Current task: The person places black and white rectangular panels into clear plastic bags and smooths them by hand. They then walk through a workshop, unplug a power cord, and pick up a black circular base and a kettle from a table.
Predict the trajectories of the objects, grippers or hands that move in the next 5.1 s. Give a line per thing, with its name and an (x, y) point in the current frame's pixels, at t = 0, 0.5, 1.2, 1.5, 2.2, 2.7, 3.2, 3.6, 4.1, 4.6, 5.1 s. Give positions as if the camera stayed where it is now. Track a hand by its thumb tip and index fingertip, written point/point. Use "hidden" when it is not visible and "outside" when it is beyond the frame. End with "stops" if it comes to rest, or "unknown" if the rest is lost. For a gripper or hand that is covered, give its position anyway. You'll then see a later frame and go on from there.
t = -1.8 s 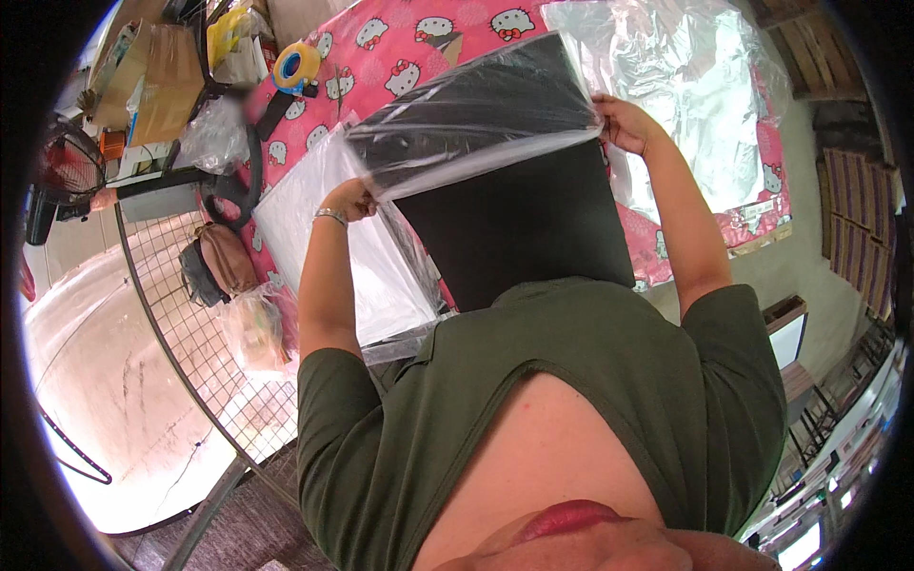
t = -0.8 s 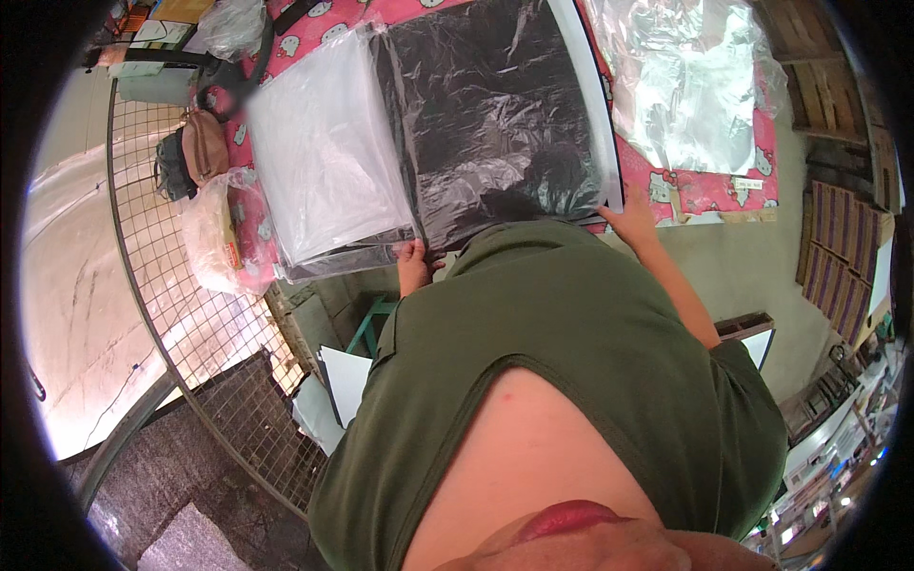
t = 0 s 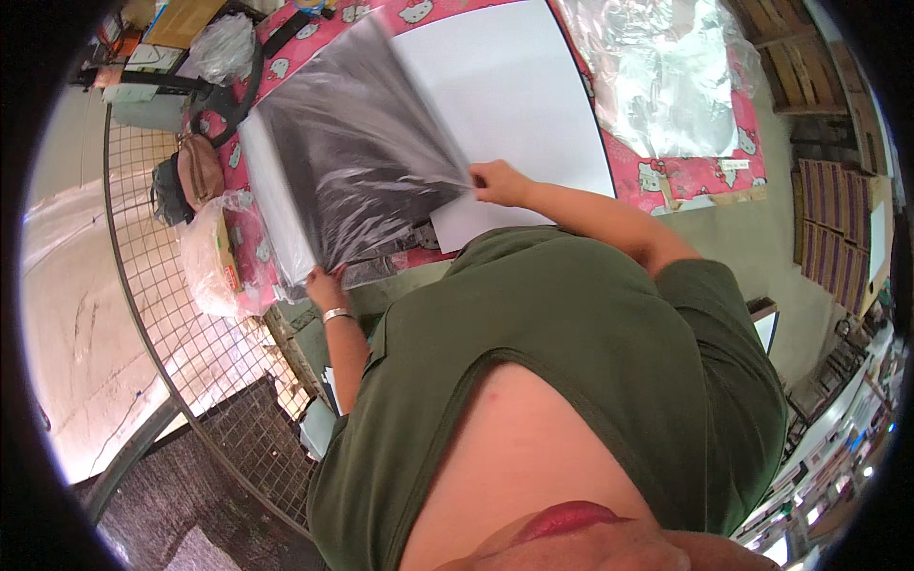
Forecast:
black rectangular panel: (364, 154) (314, 181) (296, 128) stops
clear plastic bag: (364, 154) (314, 181) (296, 128) stops
white rectangular panel: (503, 114) (503, 114) (503, 114) (503, 114) (503, 114) (503, 114) (503, 114) (503, 114) (510, 19) (508, 22) (490, 22)
clear plastic bag: hidden (642, 74) (630, 90) (623, 176) (584, 109) (543, 39) (501, 35) (487, 24) (473, 24) (472, 9) (455, 2)
left hand: (317, 264)/(319, 263) (276, 286)/(274, 284) (534, 184)/(555, 130) (519, 168)/(502, 162) (369, 155)/(377, 135) (371, 92)/(392, 89) (361, 96)/(377, 97) (358, 77)/(373, 78) (364, 61)/(364, 54) (347, 80)/(347, 80) (349, 79)/(363, 72)
right hand: (478, 192)/(478, 184) (634, 117)/(635, 119) (540, 148)/(533, 143) (591, 163)/(590, 156) (683, 19)/(656, 10) outside (566, 11)/(554, 9) (565, 5)/outside (535, 12)/(529, 1) (563, 19)/(556, 20) (559, 9)/(545, 15)

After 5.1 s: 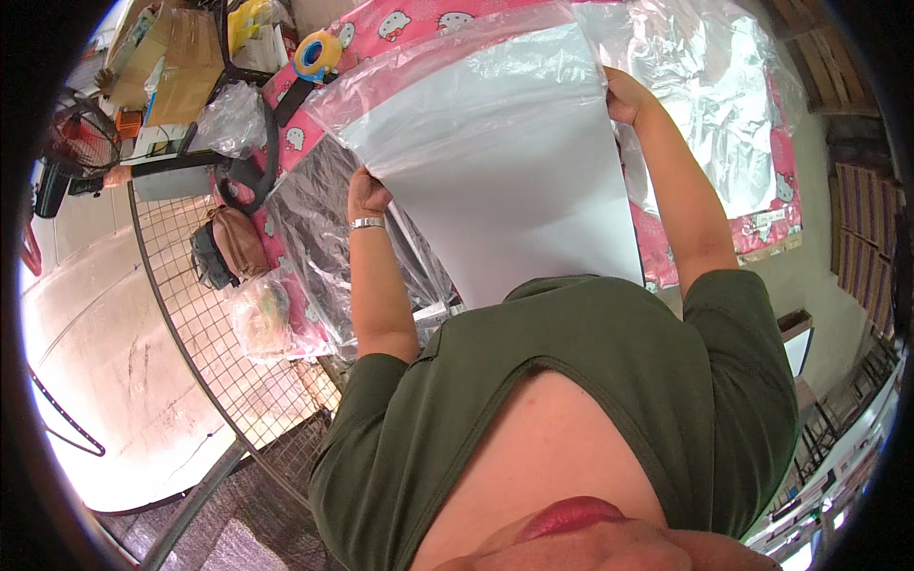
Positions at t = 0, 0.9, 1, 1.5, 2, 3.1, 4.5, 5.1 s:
white rectangular panel: (500, 178) (525, 212) (522, 213) (427, 241) (355, 231) (343, 227) stops
clear plastic bag: (464, 93) (525, 217) (522, 222) (427, 242) (355, 231) (343, 227) stops
clear plastic bag: hidden hidden hidden hidden hidden (685, 180) (510, 304) (490, 209)
left hand: (371, 156)/(384, 145) (467, 310)/(476, 313) (463, 318)/(470, 320) (373, 325)/(376, 324) (344, 340)/(339, 345) (616, 250)/(612, 222) (375, 298)/(383, 279) (320, 277)/(331, 255)
right hand: (587, 64)/(572, 69) (645, 266)/(642, 268) (641, 279)/(640, 281) (543, 282)/(544, 277) (495, 253)/(497, 246) (635, 208)/(641, 200) (579, 252)/(566, 248) (594, 107)/(572, 122)

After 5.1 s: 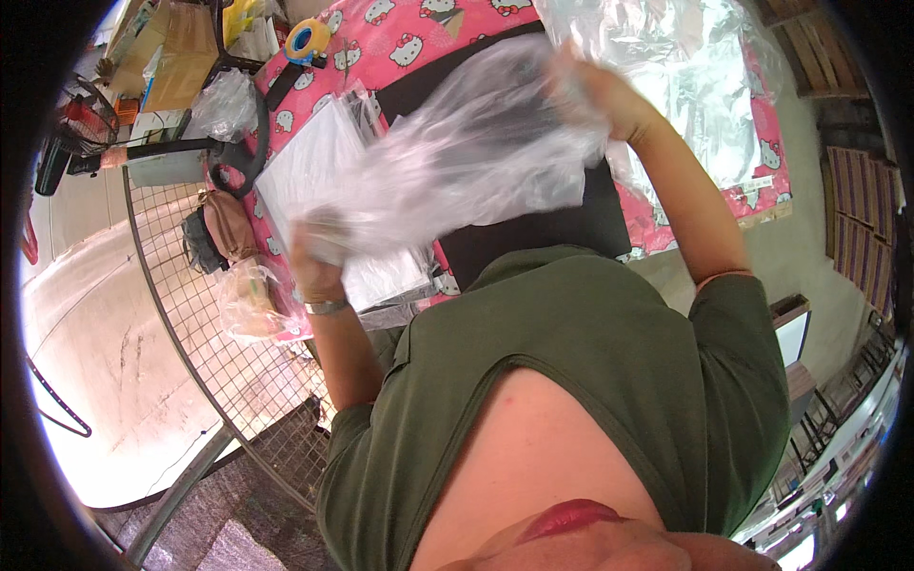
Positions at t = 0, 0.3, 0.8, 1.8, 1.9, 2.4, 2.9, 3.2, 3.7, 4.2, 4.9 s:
black rectangular panel: (507, 171) (507, 171) (507, 171) (507, 171) (488, 103) (455, 57) (485, 129) (497, 148) (497, 182) (362, 210) (325, 203)
clear plastic bag: (464, 157) (500, 127) (489, 129) (475, 87) (466, 77) (454, 67) (472, 83) (496, 121) (499, 176) (363, 203) (325, 203)
left hand: (299, 230)/(311, 210) (383, 238)/(392, 228) (378, 222)/(379, 211) (379, 117)/(383, 115) (375, 102)/(375, 100) (341, 107)/(348, 116) (375, 156)/(371, 156) (416, 222)/(416, 221) (456, 296)/(459, 300) (350, 308)/(349, 310) (340, 276)/(329, 276)
right hand: (562, 60)/(543, 78) (582, 48)/(565, 41) (572, 41)/(549, 22) (559, 37)/(550, 26) (552, 28)/(543, 16) (553, 10)/(543, 8) (592, 76)/(584, 75) (617, 158)/(608, 151) (627, 263)/(626, 262) (481, 253)/(489, 252) (641, 180)/(646, 171)

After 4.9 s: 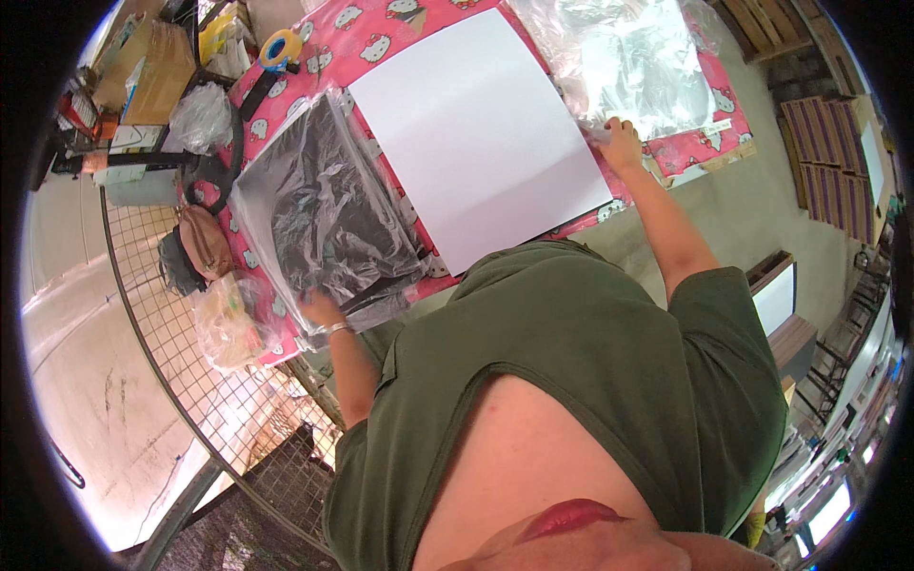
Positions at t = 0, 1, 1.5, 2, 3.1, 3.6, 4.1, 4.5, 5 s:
white rectangular panel: (478, 140) (478, 140) (478, 140) (478, 140) (478, 140) (479, 131) (467, 90) (473, 108) (476, 130)
clear plastic bag: (600, 79) (736, 83) (666, 146) (643, 33) outside (447, 29) outside (450, 22) (477, 114)
left hand: (321, 277)/(310, 278) (507, 130)/(500, 124) (376, 134)/(387, 111) (370, 212)/(370, 190) (321, 155)/(337, 147) (349, 98)/(343, 95) (315, 90)/(322, 97) (359, 139)/(356, 140) (432, 262)/(434, 262)
right hand: (611, 141)/(615, 132) (561, 103)/(562, 101) (524, 176)/(520, 182) (632, 1)/(605, 0) (568, 4)/(547, 1) (509, 18)/(498, 4) outside (541, 48)/(533, 47) (608, 189)/(602, 185)

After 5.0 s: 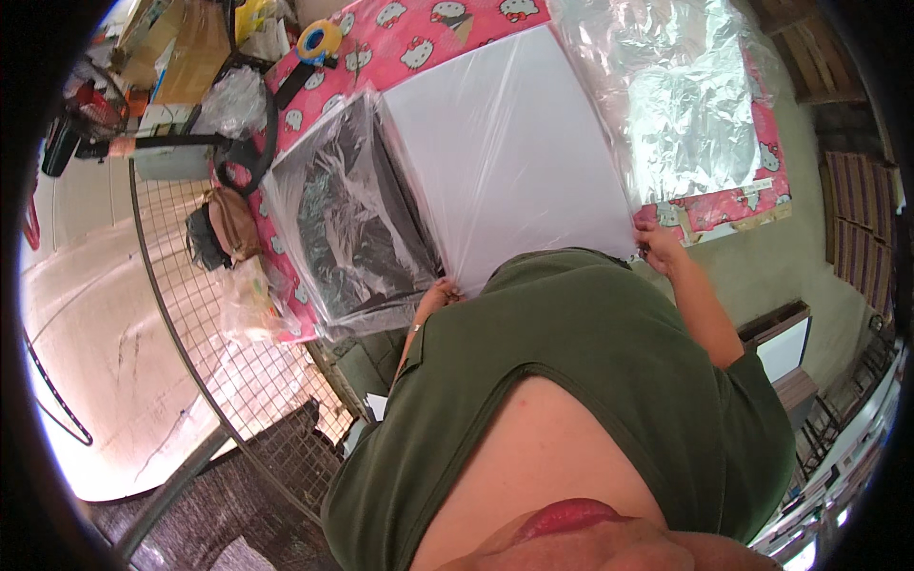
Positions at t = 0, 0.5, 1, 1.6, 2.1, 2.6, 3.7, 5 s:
white rectangular panel: (507, 157) (483, 179) (353, 205) stops
clear plastic bag: (507, 157) (483, 179) (353, 204) stops
clear plastic bag: hidden hidden hidden (654, 125) (611, 154) (571, 90) (516, 203) (476, 163)
left hand: (452, 277)/(454, 277) (417, 294)/(420, 295) (320, 315)/(313, 312) (414, 229)/(409, 221) (581, 175)/(581, 154) (356, 120)/(365, 104) (458, 235)/(432, 221) (307, 195)/(332, 180)
right hand: (633, 231)/(627, 224) (595, 266)/(600, 261) (480, 272)/(478, 265) (651, 181)/(655, 175) (611, 178)/(611, 157) (661, 134)/(672, 117) (537, 146)/(540, 146) (602, 92)/(591, 103)

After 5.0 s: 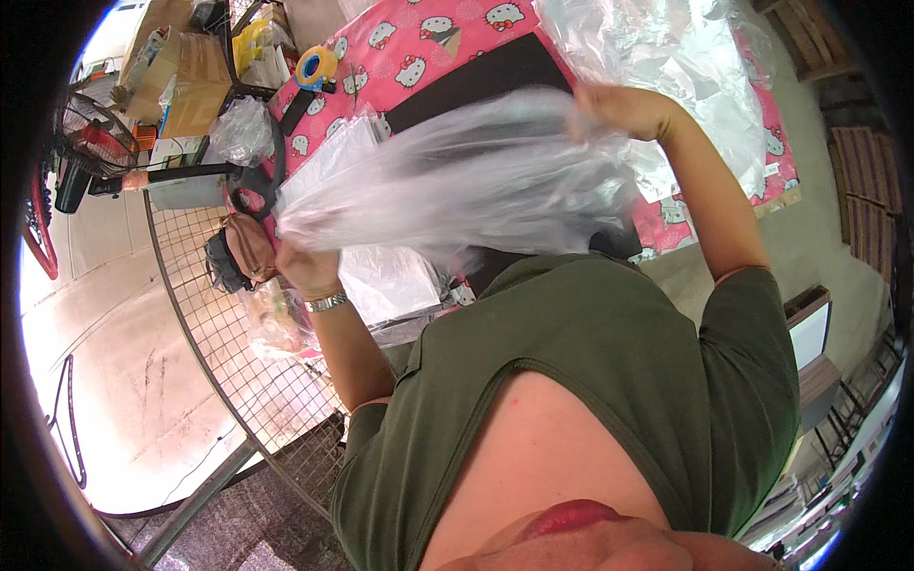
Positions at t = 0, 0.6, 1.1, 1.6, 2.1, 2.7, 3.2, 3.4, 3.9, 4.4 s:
black rectangular panel: (493, 93) (493, 93) (493, 93) (505, 150) (489, 138) (501, 145) (495, 152) (496, 179) (506, 175) (477, 171)
clear plastic bag: (464, 183) (491, 147) (491, 95) (471, 96) (456, 84) (472, 95) (493, 142) (485, 144) (508, 171) (480, 163)
left hand: (312, 226)/(333, 209) (376, 202)/(397, 204) (356, 155)/(363, 149) (382, 128)/(383, 126) (370, 125)/(370, 127) (385, 150)/(382, 152) (433, 248)/(436, 256) (418, 245)/(423, 249) (459, 302)/(463, 302) (417, 271)/(406, 265)
right hand: (581, 97)/(574, 108) (592, 47)/(574, 40) (567, 38)/(544, 28) (536, 45)/(525, 34) (512, 18)/(508, 24) (558, 70)/(547, 72) (610, 171)/(599, 163) (595, 165)/(584, 158) (627, 251)/(623, 251) (566, 258)/(569, 242)

